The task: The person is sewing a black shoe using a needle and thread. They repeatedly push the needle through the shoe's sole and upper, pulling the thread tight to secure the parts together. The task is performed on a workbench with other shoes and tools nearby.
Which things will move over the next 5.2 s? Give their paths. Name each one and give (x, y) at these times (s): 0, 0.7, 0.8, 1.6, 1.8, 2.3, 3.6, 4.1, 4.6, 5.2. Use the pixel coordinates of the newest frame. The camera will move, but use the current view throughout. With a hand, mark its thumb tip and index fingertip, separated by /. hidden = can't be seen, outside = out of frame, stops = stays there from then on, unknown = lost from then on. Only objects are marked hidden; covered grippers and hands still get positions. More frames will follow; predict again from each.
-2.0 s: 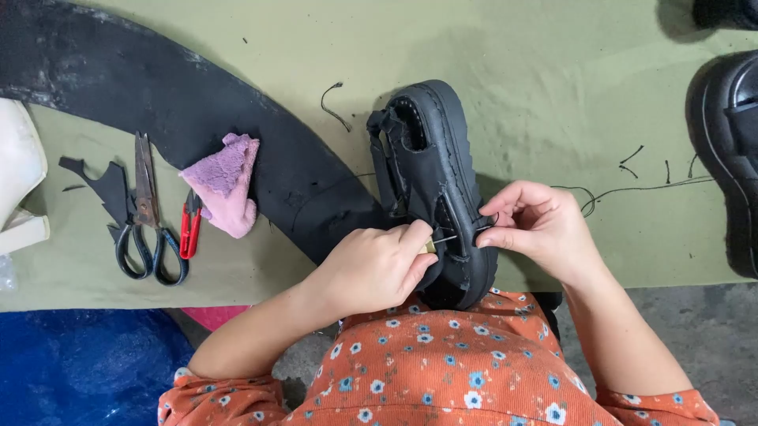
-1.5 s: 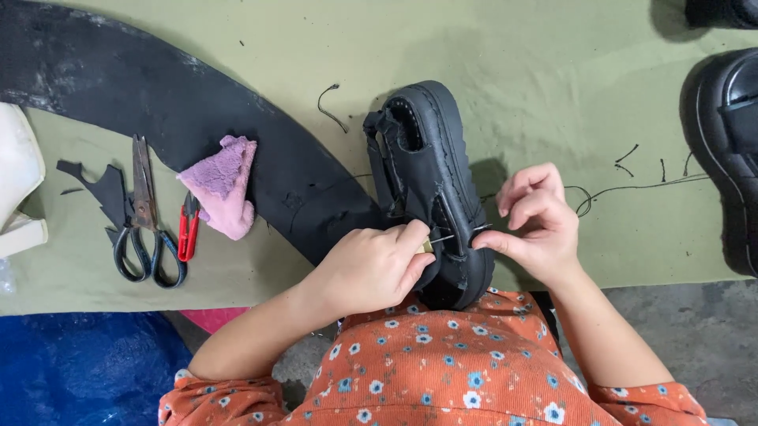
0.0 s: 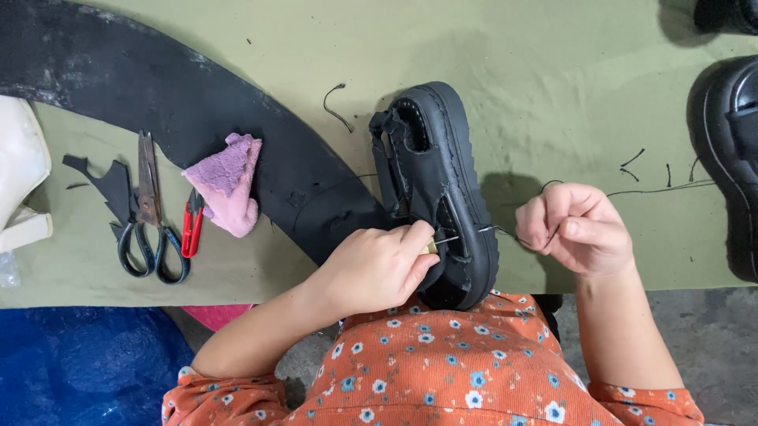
black sandal: (436, 192) (434, 194) (435, 193) (435, 194) (435, 195) (435, 195) (426, 203) (418, 201) stops
brass-handled sewing awl: (432, 245) (431, 247) (431, 246) (431, 246) (431, 247) (432, 248) (415, 263) (408, 258) (413, 258) (394, 260)
long black thread: (521, 241) (543, 239) (538, 230) (495, 225) (495, 226) (492, 234) (545, 225) (540, 228) (537, 225) (534, 224)
left hand: (431, 257)/(417, 251) (429, 258)/(414, 254) (429, 257)/(413, 253) (431, 259)/(414, 253) (431, 259)/(414, 253) (433, 263)/(418, 254) (414, 278)/(423, 232) (398, 269)/(421, 223) (416, 267)/(428, 219) (391, 263)/(420, 222)
right hand: (564, 230)/(564, 235) (528, 235)/(523, 237) (540, 227)/(539, 230) (496, 235)/(494, 229) (493, 241)/(496, 234) (489, 252)/(501, 243) (476, 256)/(482, 252) (470, 255)/(473, 258) (447, 276)/(483, 248) (453, 268)/(483, 238)

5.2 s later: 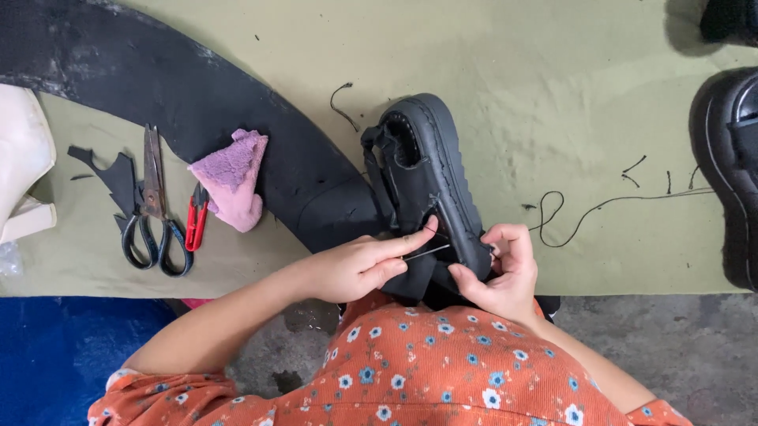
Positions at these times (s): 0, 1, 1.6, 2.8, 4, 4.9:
black sandal: (429, 199) (429, 183) (429, 183) (436, 181) stops
brass-handled sewing awl: (403, 259) (410, 234) (419, 232) (433, 231) (431, 231) (434, 224)
long black thread: (542, 227) (554, 213) (569, 216) (577, 212) stops
left hand: (400, 262)/(429, 223) (414, 246)/(418, 189) (425, 239)/(422, 186) (434, 235)/(424, 167) (433, 242)/(425, 172) (437, 232)/(436, 158)
right hand: (459, 268)/(490, 239) (481, 235)/(495, 204) (468, 205)/(476, 199) (478, 203)/(482, 198) stops

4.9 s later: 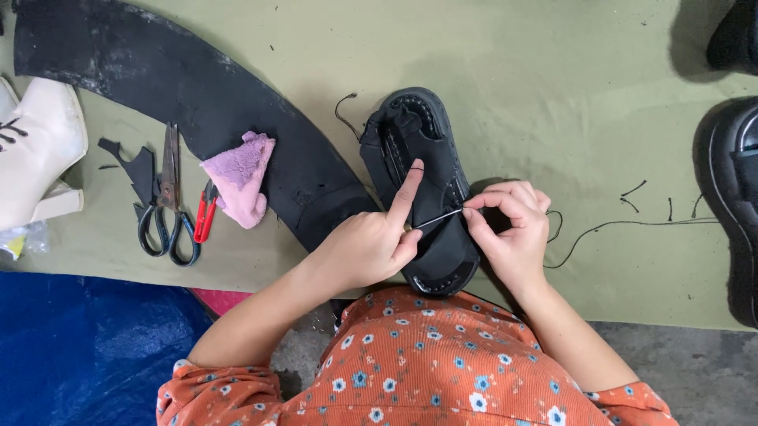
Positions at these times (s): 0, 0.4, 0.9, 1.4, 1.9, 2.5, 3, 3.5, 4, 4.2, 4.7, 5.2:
black sandal: (424, 189) (426, 190) (427, 190) (438, 196) (439, 193) (440, 191) (439, 192) (431, 191) (434, 195) (433, 197) (404, 205) (382, 213)
brass-handled sewing awl: (413, 230) (418, 212) (171, 239) (462, 135) (461, 150) (437, 185) (439, 195) (444, 217) (412, 228) (405, 232) (352, 253) (320, 262)
long black thread: (558, 230) (558, 229) (498, 200) (609, 228) (527, 218) (535, 237) (541, 232) (509, 220) (514, 242) (510, 246) (484, 252) (437, 250)
left hand: (416, 237)/(420, 166) (409, 220)/(415, 159) (192, 208)/(184, 195) (468, 148)/(465, 116) (465, 158)/(459, 154) (446, 189)/(437, 187) (445, 202)/(442, 191) (450, 221)/(454, 213) (431, 227)/(452, 214) (424, 233)/(448, 221) (361, 250)/(401, 231) (333, 260)/(364, 232)
right hand: (465, 209)/(469, 207) (465, 208)/(469, 207) (512, 204)/(506, 195) (518, 222)/(508, 241) (582, 205)/(572, 229) (594, 223)/(585, 246) (586, 232)/(582, 231) (494, 238)/(491, 213) (501, 255)/(488, 231) (507, 263)/(489, 239) (481, 268)/(453, 243) (430, 263)/(407, 236)

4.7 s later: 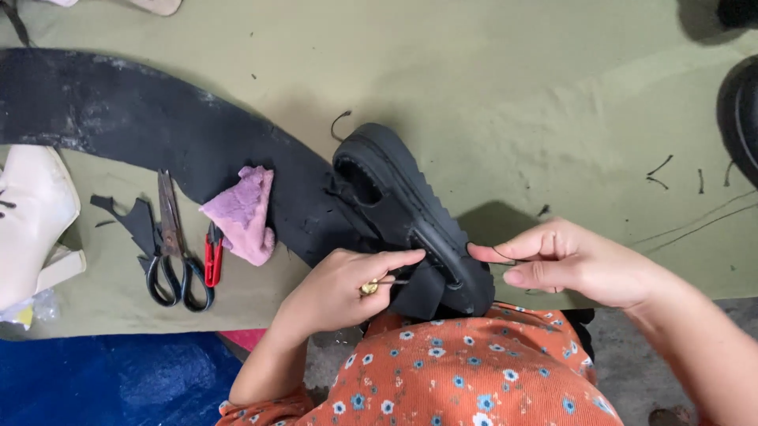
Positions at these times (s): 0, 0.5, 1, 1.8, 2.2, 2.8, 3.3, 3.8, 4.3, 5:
black sandal: (415, 220) (394, 233) (389, 232) (408, 224) (415, 217) (414, 216) (408, 220) (445, 151) (432, 167) (433, 162)
brass-handled sewing awl: (372, 285) (339, 297) (345, 300) (359, 300) (375, 269) (361, 269) (349, 273) (452, 246) (445, 222) (444, 219)
long black thread: (509, 260) (461, 269) (453, 228) (503, 228) (539, 256) (555, 247) (531, 218) (536, 186) (522, 192) (517, 191)
left hand: (380, 280)/(419, 254) (352, 292)/(380, 260) (356, 291)/(380, 261) (372, 286)/(400, 257) (390, 265)/(420, 246) (376, 265)/(416, 243) (376, 275)/(391, 235) (429, 280)/(452, 225) (422, 264)/(439, 208) (417, 255)/(441, 204)
right hand: (509, 278)/(474, 255) (456, 284)/(426, 257) (439, 242)/(433, 265) (487, 233)/(472, 260) (521, 274)/(494, 285) (538, 286)/(519, 291) (446, 272)/(452, 212) (482, 239)/(498, 168) (463, 246)/(476, 177) (463, 244)/(473, 179)

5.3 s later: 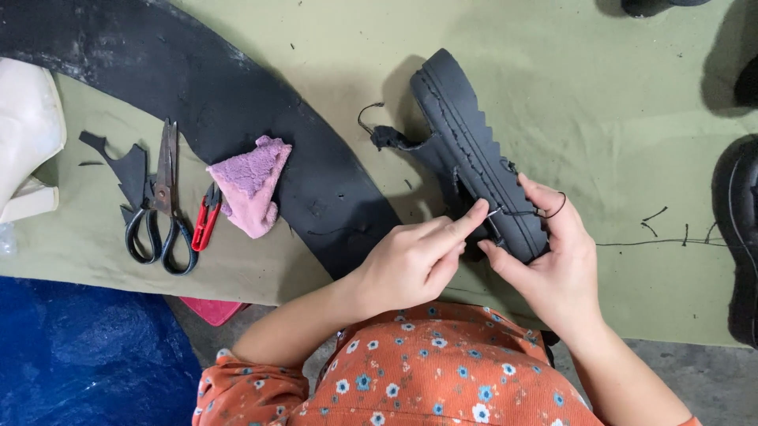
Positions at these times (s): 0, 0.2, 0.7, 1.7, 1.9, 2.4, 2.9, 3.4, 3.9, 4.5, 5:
black sandal: (474, 160) (483, 154) (505, 147) (496, 154) (511, 144) (519, 140) (516, 142) (507, 146) (506, 166) (481, 190) (486, 191)
brass-handled sewing awl: (489, 214) (500, 209) (518, 195) (452, 203) (457, 193) (459, 187) (461, 190) (421, 202) (352, 221) (261, 157) (476, 209)
long black thread: (560, 205) (571, 202) (587, 196) (549, 182) (554, 171) (558, 170) (558, 168) (559, 169) (596, 164) (584, 175) (573, 187)
left hand: (455, 243)/(480, 207) (466, 235)/(492, 204) (479, 227)/(511, 191) (469, 198)/(478, 212) (477, 194)/(483, 211) (473, 196)/(480, 211) (482, 195)/(490, 210) (442, 190)/(450, 207) (378, 213)/(391, 228) (283, 193)/(266, 135) (488, 223)/(486, 219)
right hand: (488, 246)/(520, 186) (494, 242)/(531, 184) (508, 234)/(557, 168) (501, 239)/(621, 176) (522, 230)/(666, 162) (535, 225)/(672, 145) (530, 227)/(639, 151) (506, 236)/(617, 166) (538, 226)/(596, 174) (518, 242)/(593, 190) (504, 262)/(526, 230)

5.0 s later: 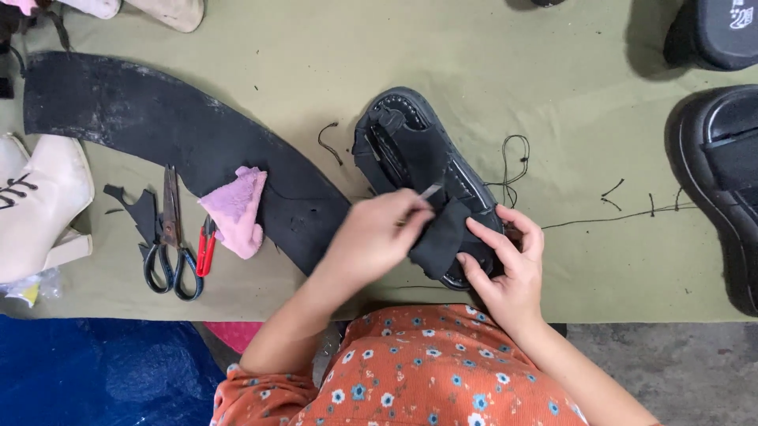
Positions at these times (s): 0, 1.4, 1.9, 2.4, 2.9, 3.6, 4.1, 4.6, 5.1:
black sandal: (431, 187) (419, 202) (414, 193) (411, 195) (409, 201) (410, 188) (407, 183) (409, 182) (401, 186)
brass-handled sewing awl: (417, 204) (417, 187) (228, 216) (155, 241) (428, 223) (418, 210) (410, 217) (405, 217) (383, 200)
long black thread: (514, 172) (562, 221) (557, 228) (536, 234) (562, 217) (559, 208) stops
left hand: (428, 215)/(430, 212) (416, 200)/(409, 203) (252, 203)/(251, 205) (170, 243)/(145, 211) (447, 231)/(439, 207) (428, 218)/(422, 212) (420, 220)/(415, 216) (419, 222)/(410, 217) (391, 213)/(405, 165)
right hand: (461, 253)/(472, 219) (522, 243)/(529, 239) (461, 256)/(479, 234) (446, 259)/(475, 229) (447, 261)/(453, 235) (447, 252)/(451, 232) (446, 252)/(449, 231) (446, 250)/(448, 230) (443, 250)/(443, 230)

